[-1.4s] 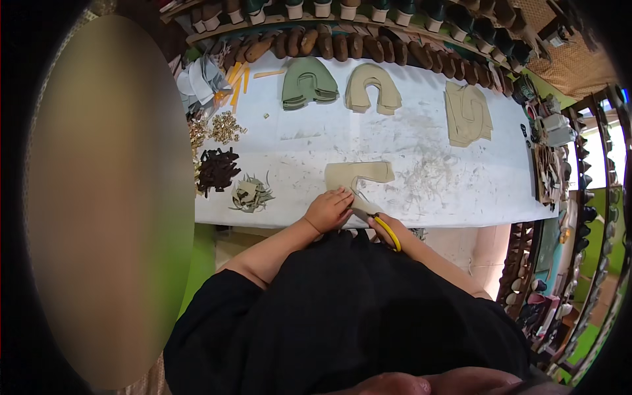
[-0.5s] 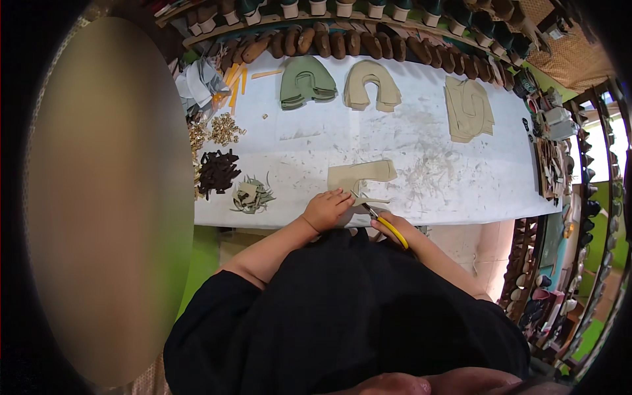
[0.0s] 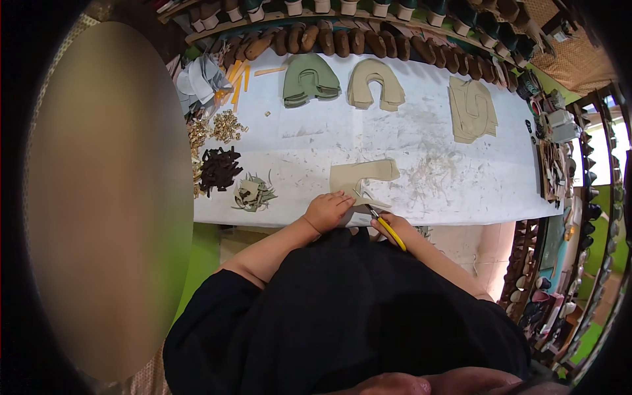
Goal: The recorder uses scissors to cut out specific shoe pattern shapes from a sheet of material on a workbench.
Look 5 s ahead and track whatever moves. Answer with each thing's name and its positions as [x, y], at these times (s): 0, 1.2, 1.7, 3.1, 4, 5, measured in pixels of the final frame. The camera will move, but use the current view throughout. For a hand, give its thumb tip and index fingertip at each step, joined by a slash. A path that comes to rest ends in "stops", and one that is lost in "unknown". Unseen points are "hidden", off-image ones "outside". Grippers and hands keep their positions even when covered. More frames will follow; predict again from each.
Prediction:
scissors with yellow and red handles: [378, 217] [377, 218] [382, 214] [381, 198] [376, 208] [373, 210]
left hand: [344, 208]/[353, 199] [353, 213]/[359, 206] [345, 202]/[352, 187] [340, 192]/[352, 181] [342, 202]/[352, 193] [343, 204]/[352, 193]
right hand: [371, 222]/[376, 222] [370, 223]/[378, 224] [378, 213]/[380, 226] [374, 201]/[382, 206] [368, 211]/[376, 218] [365, 214]/[374, 217]

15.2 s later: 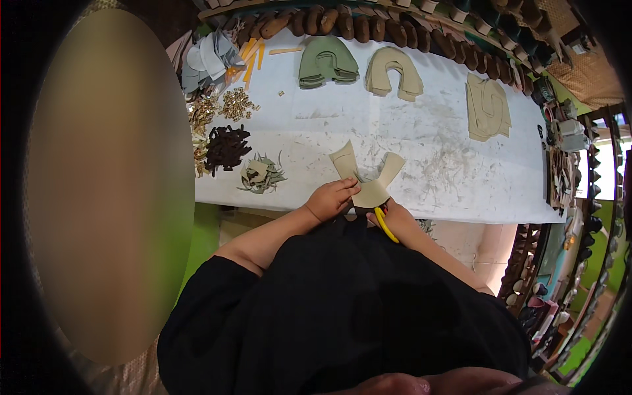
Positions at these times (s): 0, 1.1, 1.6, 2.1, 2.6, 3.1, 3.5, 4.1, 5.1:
scissors with yellow and red handles: [379, 211] [375, 211] [379, 207] [381, 210] [381, 212] [379, 210] [382, 209] [382, 206] [374, 179]
right hand: [368, 215]/[381, 201] [374, 211]/[384, 201] [367, 206]/[372, 204] [364, 208]/[371, 199] [367, 209]/[370, 199] [367, 209]/[366, 202] [369, 211]/[367, 201] [368, 202]/[366, 194] [368, 181]/[363, 179]

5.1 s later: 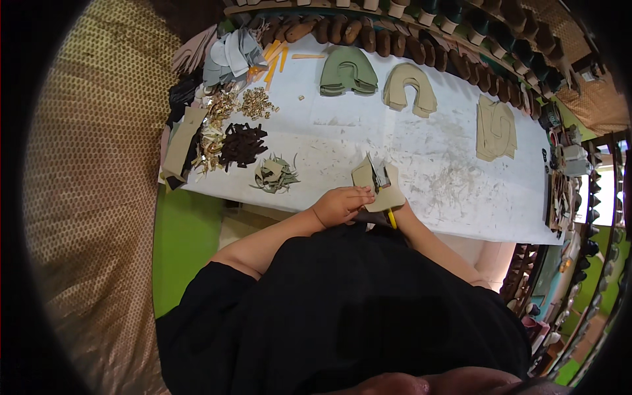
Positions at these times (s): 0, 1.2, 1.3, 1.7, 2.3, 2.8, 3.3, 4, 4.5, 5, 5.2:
scissors with yellow and red handles: [381, 190] [420, 159] [422, 159] [437, 149] [430, 162] [435, 186] [406, 221] [418, 197] [364, 183] [354, 173] [348, 170]
U-shaped beige and green shoe pattern piece: [382, 197] [430, 187] [434, 186] [443, 189] [404, 114] [387, 89] [348, 146] [354, 183] [340, 183] [350, 202] [349, 202]
left hand: [360, 206]/[373, 200] [395, 189]/[408, 183] [396, 186]/[409, 181] [397, 178]/[407, 174] [376, 112]/[381, 112] [366, 78]/[353, 87] [331, 172]/[333, 165] [337, 197]/[353, 187] [340, 204]/[350, 195] [329, 173]/[316, 149] [328, 173]/[314, 150]
right hand: [376, 191]/[371, 189] [418, 164]/[411, 166] [422, 164]/[414, 168] [431, 163]/[426, 173] [422, 180]/[438, 163] [427, 200]/[445, 188] [403, 231]/[410, 218] [408, 204]/[420, 200] [352, 189]/[366, 196] [343, 179]/[356, 186] [334, 176]/[350, 181]

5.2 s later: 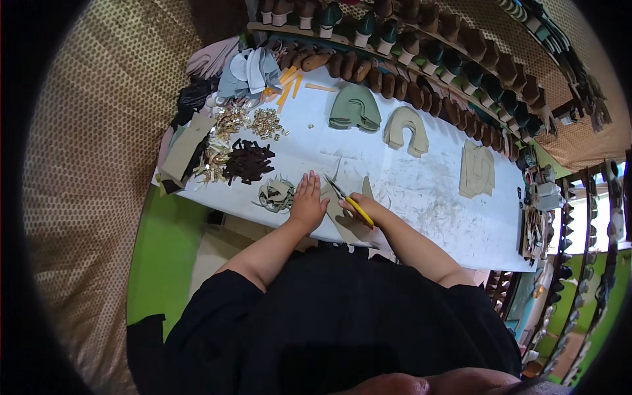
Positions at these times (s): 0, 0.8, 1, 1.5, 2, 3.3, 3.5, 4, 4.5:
scissors with yellow and red handles: [348, 198] [347, 197] [376, 187] [428, 210] [433, 216] [440, 219] stops
U-shaped beige and green shoe pattern piece: [349, 227] [348, 227] [353, 222] [353, 222] [353, 222] [353, 222] [352, 223] [357, 200] [425, 192]
left hand: [327, 199]/[317, 176] [327, 200]/[313, 175] [327, 200]/[320, 176] [324, 194]/[319, 178] [379, 220]/[380, 207] [278, 193]/[269, 168] [279, 204]/[270, 181] [349, 216]/[329, 171] [385, 183]/[394, 164]
right hand: [337, 203]/[348, 209] [343, 201]/[357, 198] [368, 189]/[379, 187] [425, 219]/[433, 210] [427, 229]/[436, 207] [402, 221]/[406, 200] [366, 219]/[361, 198] [359, 195]/[358, 172] [436, 189]/[423, 172]

